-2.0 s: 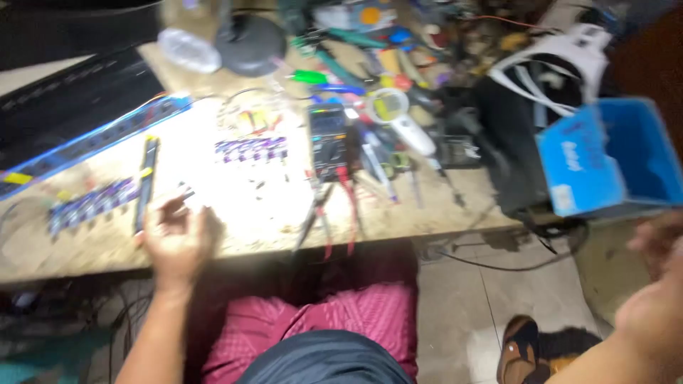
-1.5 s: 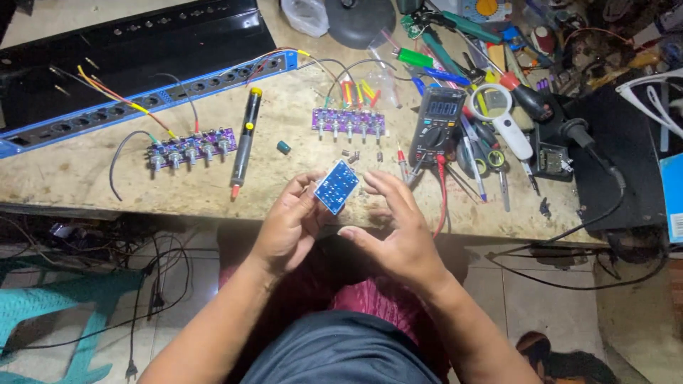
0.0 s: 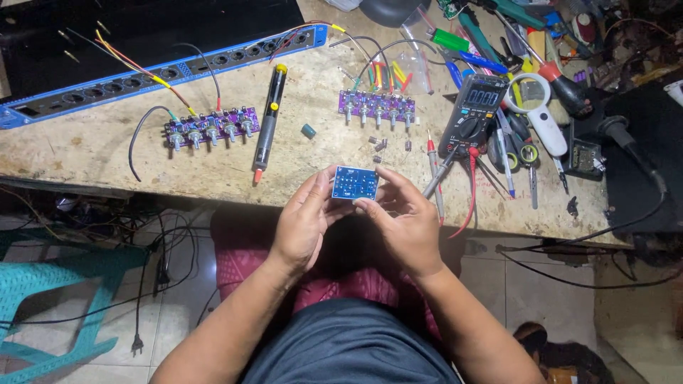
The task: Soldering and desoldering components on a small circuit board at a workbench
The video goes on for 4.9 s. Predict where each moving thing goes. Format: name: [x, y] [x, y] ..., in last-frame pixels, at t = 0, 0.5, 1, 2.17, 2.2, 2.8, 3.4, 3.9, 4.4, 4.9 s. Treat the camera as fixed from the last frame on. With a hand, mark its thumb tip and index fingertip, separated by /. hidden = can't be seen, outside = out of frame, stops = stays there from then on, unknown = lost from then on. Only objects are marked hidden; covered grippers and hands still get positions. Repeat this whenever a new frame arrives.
small blue circuit board: [354, 183] [353, 156] stops
soldering iron: [621, 135] [621, 135] [621, 135] [623, 210] [625, 210] [561, 198] [435, 157] [445, 170] [430, 165] [427, 163]
thin solder wire: hidden hidden hidden [240, 242] [240, 244] hidden hidden [332, 158] stops
left hand: [321, 174]/[342, 164] [338, 181]/[338, 170] [312, 245]/[316, 240] [169, 248]/[184, 240] [163, 251]/[178, 241] [282, 223]/[298, 224] [315, 167]/[317, 166] [328, 159]/[325, 162] stops
right hand: [359, 202]/[380, 166] [375, 162]/[369, 139] [562, 197]/[573, 181] [639, 212]/[639, 203] [641, 213]/[643, 204] [569, 221]/[596, 207] [434, 161]/[439, 147] [437, 162]/[439, 154] [415, 154]/[416, 148] [411, 153]/[413, 146]

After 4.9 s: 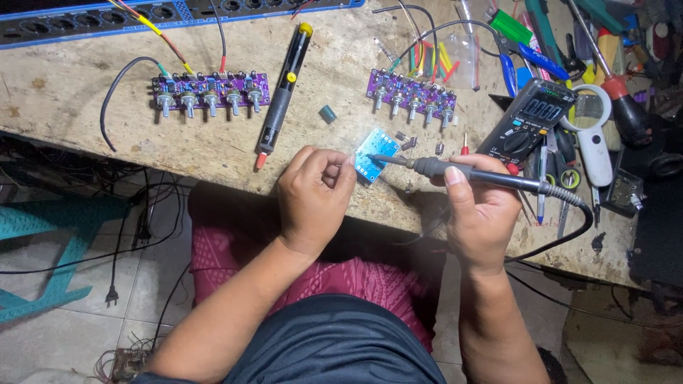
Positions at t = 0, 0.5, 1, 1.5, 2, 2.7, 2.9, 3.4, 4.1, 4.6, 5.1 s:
small blue circuit board: [375, 156] [375, 156] [375, 156] [375, 156] [375, 156] [375, 156] [375, 156] [375, 156] [375, 156] [376, 163] [390, 182]
soldering iron: [455, 171] [454, 170] [457, 171] [457, 175] [457, 175] [460, 178] [460, 179] [464, 181] [464, 184] [466, 177] [439, 166]
thin solder wire: [355, 156] [355, 155] [355, 156] [357, 156] [358, 156] [363, 164] [365, 163] [366, 165] [366, 166] hidden hidden
left hand: [349, 159]/[344, 166] [349, 159]/[345, 166] [347, 159]/[343, 166] [353, 162]/[349, 171] [355, 163]/[349, 169] [359, 167]/[355, 168] [357, 167]/[354, 168] [359, 169]/[356, 170] [359, 171]/[354, 172] [376, 189]/[363, 155] [391, 205]/[391, 162]
right hand: [451, 168]/[454, 159] [451, 168]/[453, 158] [455, 171]/[458, 158] [454, 174]/[457, 161] [451, 175]/[455, 164] [457, 176]/[462, 165] [457, 176]/[462, 165] [460, 177]/[464, 166] [458, 183]/[464, 171] [453, 197]/[465, 173] [394, 212]/[432, 163]

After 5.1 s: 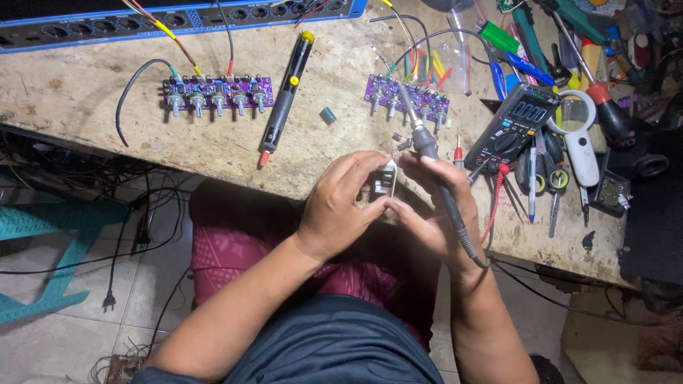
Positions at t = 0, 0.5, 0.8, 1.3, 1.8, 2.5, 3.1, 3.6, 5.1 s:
small blue circuit board: [386, 179] [398, 173] [395, 173] [358, 144] stops
soldering iron: [432, 160] [450, 149] [451, 144] [456, 176] [448, 185] [442, 182] [440, 180] [436, 183] [429, 190]
left hand: [388, 200]/[387, 158] [398, 193]/[394, 154] [394, 196]/[390, 164] [355, 150]/[359, 134] [365, 159]/[362, 136] [364, 158]/[353, 130] [364, 156]/[354, 128] [365, 155]/[354, 129] [365, 159]/[354, 137]
right hand: [391, 206]/[426, 158] [398, 201]/[441, 151] [396, 194]/[449, 148] [450, 192]/[467, 164] [452, 188]/[450, 173] [439, 183]/[439, 175] [438, 180]/[435, 173] [430, 185]/[433, 176] [425, 190]/[437, 180]

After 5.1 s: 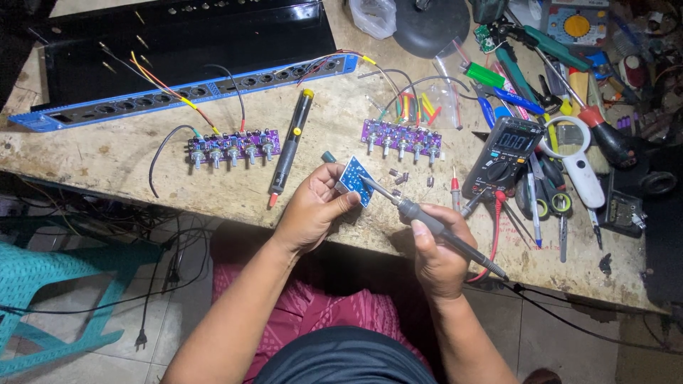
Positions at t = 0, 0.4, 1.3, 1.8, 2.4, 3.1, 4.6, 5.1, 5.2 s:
small blue circuit board: [357, 181] [356, 181] [365, 192] [352, 198] [378, 205] [393, 201] [358, 176] stops
soldering iron: [425, 220] [424, 219] [447, 216] [447, 229] [419, 199] [444, 189] [417, 254] [409, 248] [409, 248]
left hand: [361, 195]/[351, 176] [361, 194]/[351, 177] [370, 213]/[359, 198] [349, 196]/[347, 182] [382, 218]/[366, 180] [404, 235]/[383, 210] [353, 192]/[343, 169] stops
right hand: [421, 220]/[432, 210] [421, 220]/[432, 210] [443, 218]/[453, 206] [441, 232]/[456, 223] [378, 237]/[407, 198] [400, 233]/[446, 184] [406, 257]/[422, 241] [401, 255]/[410, 239] [402, 254]/[410, 240]

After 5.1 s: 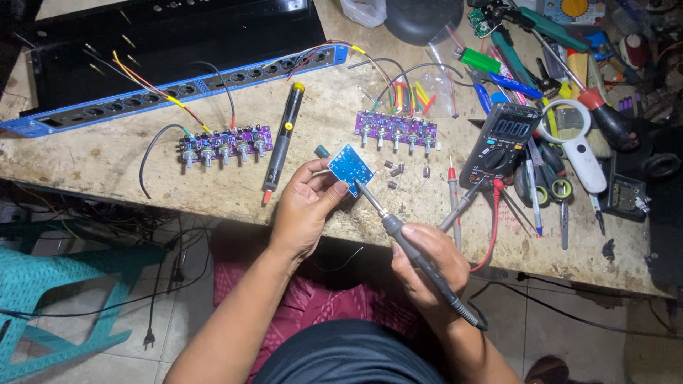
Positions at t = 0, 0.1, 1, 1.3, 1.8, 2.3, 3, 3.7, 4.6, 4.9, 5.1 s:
small blue circuit board: [350, 170] [350, 171] [348, 176] [353, 178] [371, 191] [375, 192] [378, 202] [380, 207] [359, 192] stops
soldering iron: [404, 240] [404, 240] [404, 243] [420, 239] [411, 187] [415, 176] [420, 179] [425, 187] [446, 217] [425, 239] [420, 241]
left hand: [347, 187]/[334, 163] [347, 187]/[335, 163] [344, 189]/[332, 171] [351, 194]/[338, 173] [373, 206]/[360, 182] [377, 215]/[366, 197] [370, 215]/[374, 191] [366, 215]/[372, 199] [358, 208]/[356, 182] [352, 204]/[352, 177] [352, 204]/[351, 176]
right hand: [397, 247]/[405, 231] [398, 246]/[406, 231] [396, 249]/[404, 233] [403, 242]/[416, 224] [378, 204]/[392, 179] [389, 191]/[403, 167] [398, 205]/[415, 169] [378, 234]/[418, 186] [439, 235]/[457, 211] [419, 255]/[430, 232] [417, 254]/[425, 233]

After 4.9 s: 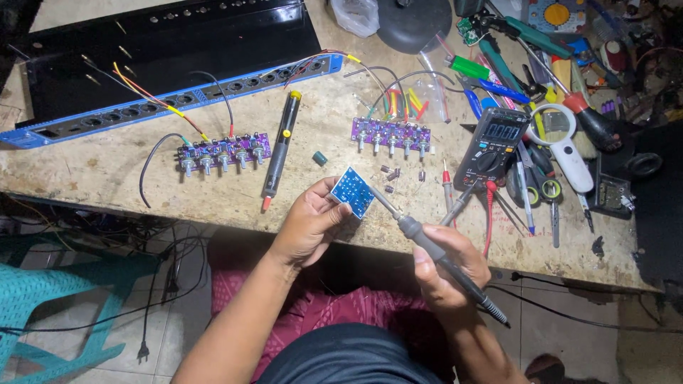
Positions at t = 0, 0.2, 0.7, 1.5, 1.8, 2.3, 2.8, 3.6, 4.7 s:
small blue circuit board: [353, 193] [354, 192] [354, 195] [357, 194] [357, 194] [356, 193] [367, 197] stops
soldering iron: [424, 240] [419, 242] [417, 242] [421, 244] [421, 244] [419, 243] [450, 237] [455, 239] [422, 253]
tiny dark capacitor: hidden hidden hidden hidden hidden [335, 175] [337, 144] stops
left hand: [351, 208]/[350, 181] [352, 208]/[350, 181] [353, 211]/[350, 184] [356, 210]/[352, 184] [356, 211]/[346, 185] [355, 210]/[342, 191] [376, 217]/[361, 197] [367, 216]/[356, 193] [359, 216]/[348, 192]
right hand: [419, 255]/[429, 233] [417, 255]/[424, 234] [415, 252]/[423, 233] [418, 251]/[426, 235] [418, 253]/[425, 236] [416, 254]/[424, 236] [443, 245]/[455, 227] [451, 246]/[462, 232] [419, 266]/[427, 246]

